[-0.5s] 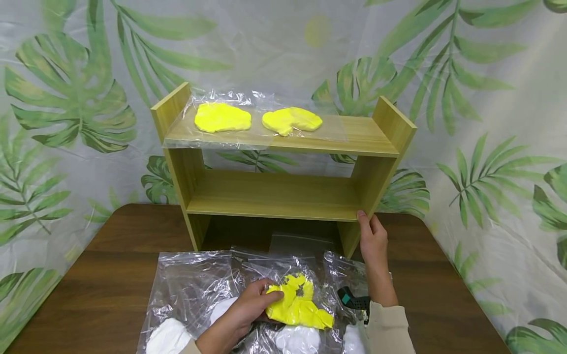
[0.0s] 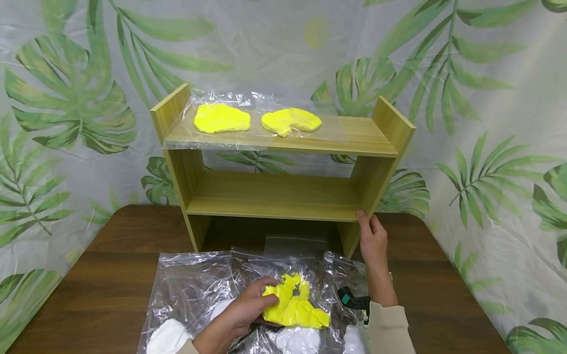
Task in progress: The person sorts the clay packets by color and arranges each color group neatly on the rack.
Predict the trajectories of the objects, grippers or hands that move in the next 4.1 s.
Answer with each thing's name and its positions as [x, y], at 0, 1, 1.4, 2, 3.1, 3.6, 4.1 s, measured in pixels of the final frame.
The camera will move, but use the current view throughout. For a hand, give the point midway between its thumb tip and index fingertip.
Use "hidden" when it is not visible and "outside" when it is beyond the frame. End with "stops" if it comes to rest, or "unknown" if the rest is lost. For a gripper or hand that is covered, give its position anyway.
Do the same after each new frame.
bag of ragged yellow clay: [293, 304] [284, 288] [282, 281] [281, 278] [290, 261] [300, 234] hidden
left hand: [284, 291] [275, 274] [273, 270] [269, 266] [273, 245] [281, 218] unknown

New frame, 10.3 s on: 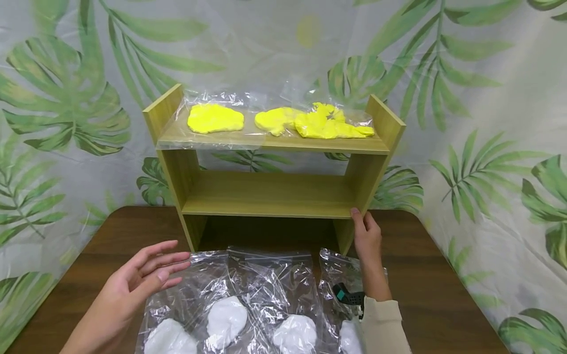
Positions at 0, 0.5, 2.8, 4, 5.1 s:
bag of white clay: [175, 329] [175, 329] [173, 332] [176, 327] [168, 311]
left hand: [177, 255] [166, 285] [155, 333] [171, 322] [154, 311]

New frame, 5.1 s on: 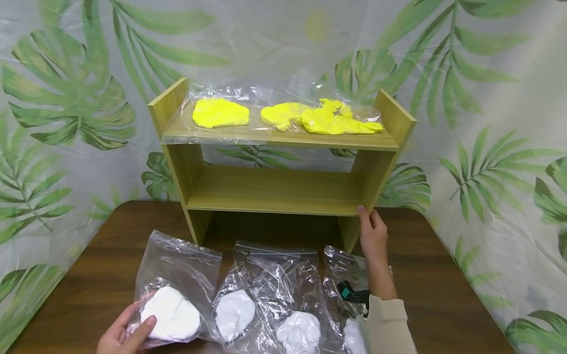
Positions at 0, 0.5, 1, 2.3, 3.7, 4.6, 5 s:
bag of white clay: [173, 307] [169, 301] [185, 289] [232, 236] [230, 204] [226, 197] [226, 192]
left hand: [159, 306] [154, 300] [170, 282] [222, 228] [224, 204] [216, 200] [216, 198]

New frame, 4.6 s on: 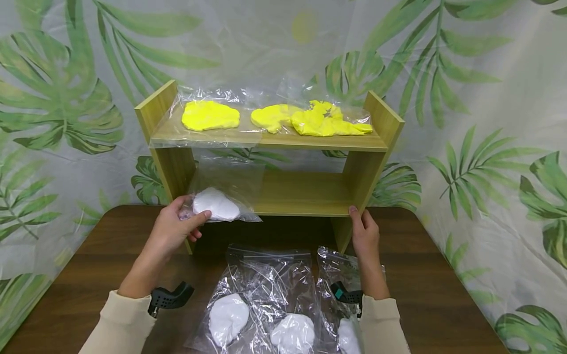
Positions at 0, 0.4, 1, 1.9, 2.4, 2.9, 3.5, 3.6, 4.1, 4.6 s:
left hand: [207, 203] [207, 201] [207, 196] [195, 207] [202, 229] [208, 258] [218, 277] [219, 279] [223, 288] [224, 294]

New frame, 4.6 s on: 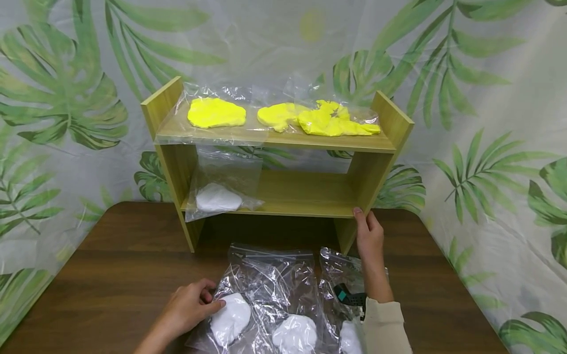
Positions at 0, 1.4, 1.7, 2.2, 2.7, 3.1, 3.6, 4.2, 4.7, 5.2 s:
bag of white clay: [232, 314] [232, 316] [233, 316] [232, 316] [231, 311] [235, 307] [236, 305] [224, 288] [214, 282] [208, 280]
left hand: [226, 294] [227, 310] [228, 311] [228, 311] [229, 300] [233, 297] [236, 293] [221, 278] [210, 271] [201, 267]

